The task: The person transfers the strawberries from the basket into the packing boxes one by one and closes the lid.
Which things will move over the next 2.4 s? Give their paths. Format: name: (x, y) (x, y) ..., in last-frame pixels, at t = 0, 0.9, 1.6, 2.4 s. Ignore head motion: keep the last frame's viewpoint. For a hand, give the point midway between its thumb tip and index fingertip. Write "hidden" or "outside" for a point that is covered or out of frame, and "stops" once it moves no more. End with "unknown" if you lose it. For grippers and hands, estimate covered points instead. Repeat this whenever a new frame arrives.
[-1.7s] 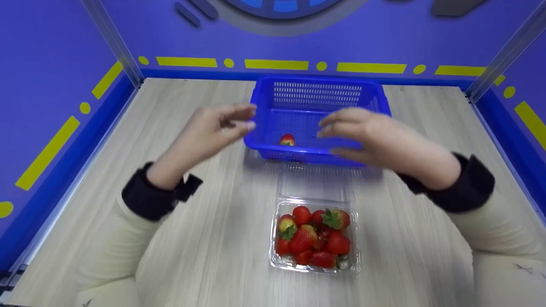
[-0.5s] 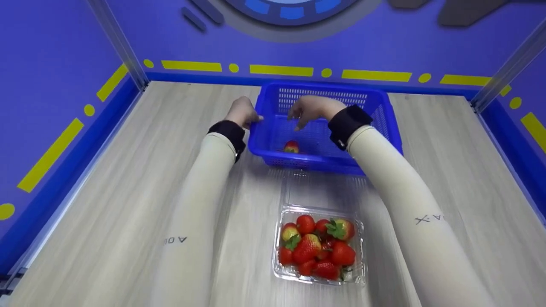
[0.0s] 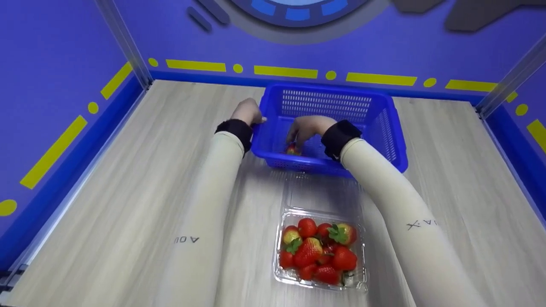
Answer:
strawberry with green leaves: (293, 149) (289, 151) (289, 150) (314, 138)
left hand: (265, 121) (266, 121) (264, 120) (268, 105)
right hand: (295, 151) (294, 158) (294, 157) (316, 143)

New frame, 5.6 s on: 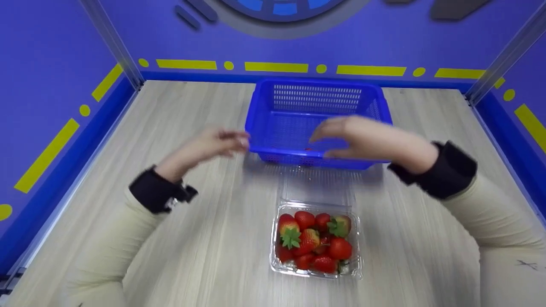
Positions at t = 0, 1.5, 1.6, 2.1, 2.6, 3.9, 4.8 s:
small red strawberry: hidden (304, 148) (305, 148) (307, 147) (327, 121) (313, 227) (311, 225)
left hand: (250, 144) (257, 117) (257, 118) (257, 118) (257, 100) (283, 211) (281, 208)
right hand: (320, 155) (312, 155) (311, 157) (311, 153) (328, 130) (313, 232) (311, 225)

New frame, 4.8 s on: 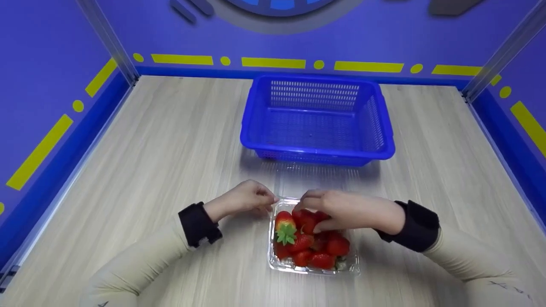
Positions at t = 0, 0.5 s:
left hand: (278, 205) (259, 133)
right hand: (309, 222) (318, 159)

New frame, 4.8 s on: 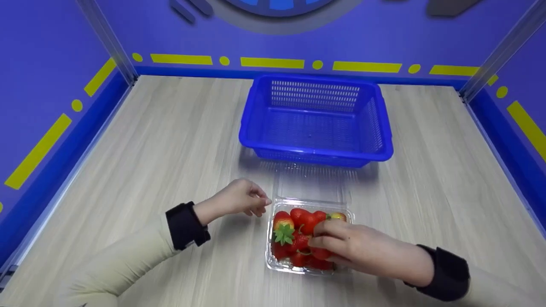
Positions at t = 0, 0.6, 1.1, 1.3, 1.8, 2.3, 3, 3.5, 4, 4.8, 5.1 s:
strawberry with green leaves: (283, 226) (283, 226) (283, 226) (283, 226) (283, 226) (283, 226) (278, 238) (280, 225) (284, 192) stops
small red strawberry: (309, 223) (309, 223) (309, 223) (309, 223) (309, 223) (309, 223) (303, 235) (304, 220) (307, 188) stops
round red strawberry: (321, 252) (313, 253) hidden hidden hidden (317, 246) (312, 261) (313, 245) (316, 208) (316, 203) (316, 203)
clear plastic clamshell box: (311, 236) (311, 236) (311, 236) (311, 236) (311, 236) (311, 236) (307, 249) (307, 234) (310, 201) stops
left hand: (272, 207) (275, 215) (275, 217) (275, 217) (276, 217) (270, 205) (278, 206) (281, 192) (279, 171) (274, 216) (278, 219)
right hand: (319, 253) (319, 251) (317, 255) (317, 255) (318, 256) (356, 197) (348, 206) (348, 195) (352, 178) (343, 208) (342, 210)

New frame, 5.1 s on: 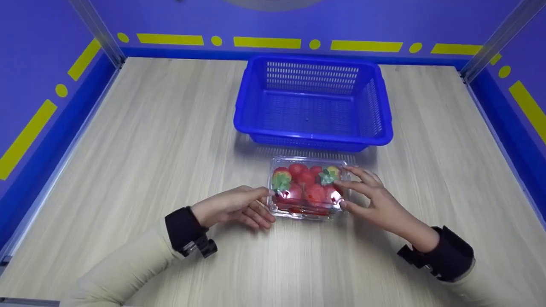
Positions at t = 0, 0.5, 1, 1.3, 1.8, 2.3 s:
right hand: (340, 196) (351, 195) (347, 219) (349, 217) (351, 217) unknown

